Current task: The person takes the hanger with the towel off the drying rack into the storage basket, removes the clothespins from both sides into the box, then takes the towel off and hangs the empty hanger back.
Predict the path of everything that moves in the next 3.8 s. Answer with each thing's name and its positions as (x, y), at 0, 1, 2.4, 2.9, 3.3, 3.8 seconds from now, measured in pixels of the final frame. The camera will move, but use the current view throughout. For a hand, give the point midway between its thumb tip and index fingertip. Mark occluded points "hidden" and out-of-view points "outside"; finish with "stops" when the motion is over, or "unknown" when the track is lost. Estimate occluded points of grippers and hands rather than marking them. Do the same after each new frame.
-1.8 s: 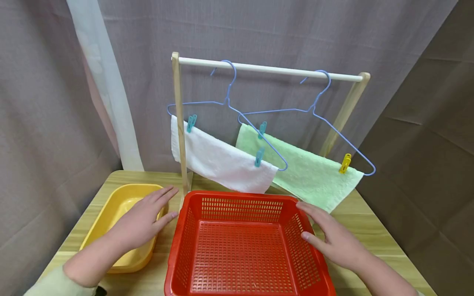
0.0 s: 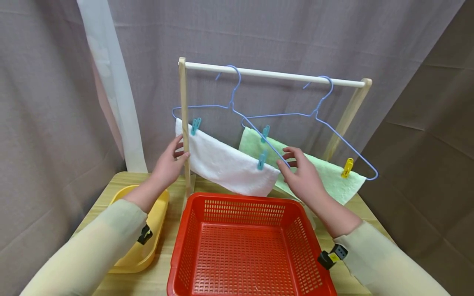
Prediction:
blue wire hanger: (232, 108) (232, 107) (249, 96) (266, 100) (279, 108) (284, 117)
white towel: (226, 165) (226, 165) (240, 162) (251, 165) (262, 174) (265, 182)
teal clothespin: (196, 126) (195, 126) (207, 118) (219, 122) (228, 128) (229, 138)
teal clothespin: (262, 161) (262, 160) (281, 153) (298, 158) (310, 167) (318, 178)
left hand: (195, 143) (196, 144) (195, 144) (195, 144) (194, 146) (193, 159)
right hand: (287, 156) (275, 149) (299, 142) (317, 147) (331, 156) (339, 169)

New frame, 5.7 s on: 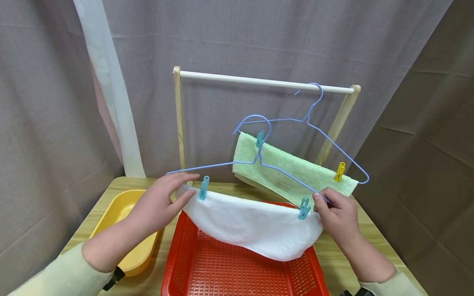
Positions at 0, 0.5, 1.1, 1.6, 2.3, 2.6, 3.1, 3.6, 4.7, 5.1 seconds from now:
teal clothespin: (204, 187) (202, 189) (200, 193) (200, 194) (198, 195) (197, 193) (187, 191) (178, 191) (147, 196) (143, 198)
left hand: (206, 185) (211, 185) (211, 187) (210, 193) (206, 194) (203, 191) (195, 189) (186, 189) (162, 194) (158, 197)

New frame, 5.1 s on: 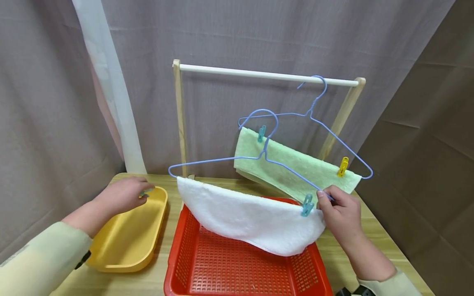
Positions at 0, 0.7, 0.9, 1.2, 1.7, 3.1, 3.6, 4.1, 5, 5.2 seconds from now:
teal clothespin: (144, 194) hidden hidden hidden hidden hidden (142, 205) stops
left hand: (159, 193) (159, 202) (159, 203) (157, 203) (157, 205) (166, 197) (167, 204) (171, 210) (204, 215) (217, 214)

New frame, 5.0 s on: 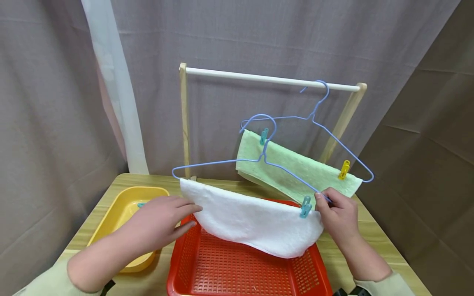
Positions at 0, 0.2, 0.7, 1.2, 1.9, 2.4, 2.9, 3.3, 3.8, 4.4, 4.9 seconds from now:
teal clothespin: (306, 207) (305, 207) (305, 208) (305, 208) (305, 208) (305, 207) (306, 206) (306, 210) (304, 211) (300, 205) (295, 205)
left hand: (206, 217) (219, 216) (250, 216) (271, 207) (301, 207) (312, 205) (316, 207) (315, 211) (314, 210) (310, 202) (305, 203)

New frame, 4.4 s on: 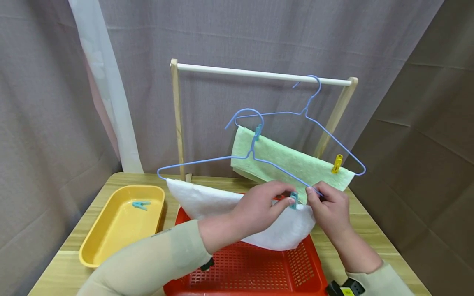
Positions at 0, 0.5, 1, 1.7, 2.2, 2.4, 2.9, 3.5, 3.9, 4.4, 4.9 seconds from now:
teal clothespin: (293, 200) (288, 200) (277, 202) (230, 192) (194, 193) (179, 196) (154, 199) (146, 201) (146, 205) (146, 209) (142, 214)
left hand: (303, 197) (299, 197) (287, 201) (243, 192) (209, 195) (196, 198) (172, 199) (162, 203) (157, 208) (154, 210) (149, 215)

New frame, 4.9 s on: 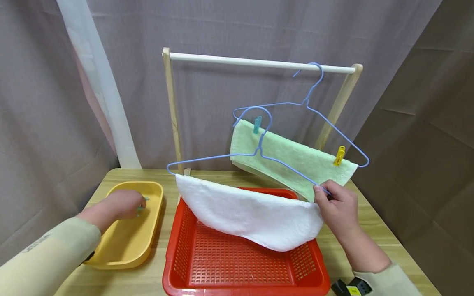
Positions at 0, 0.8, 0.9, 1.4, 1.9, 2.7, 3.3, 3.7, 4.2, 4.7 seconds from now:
teal clothespin: (139, 210) (135, 214) (126, 215) stops
left hand: (147, 211) (148, 212) (148, 211) (153, 198) (161, 198) (175, 209) (185, 190) (189, 186) stops

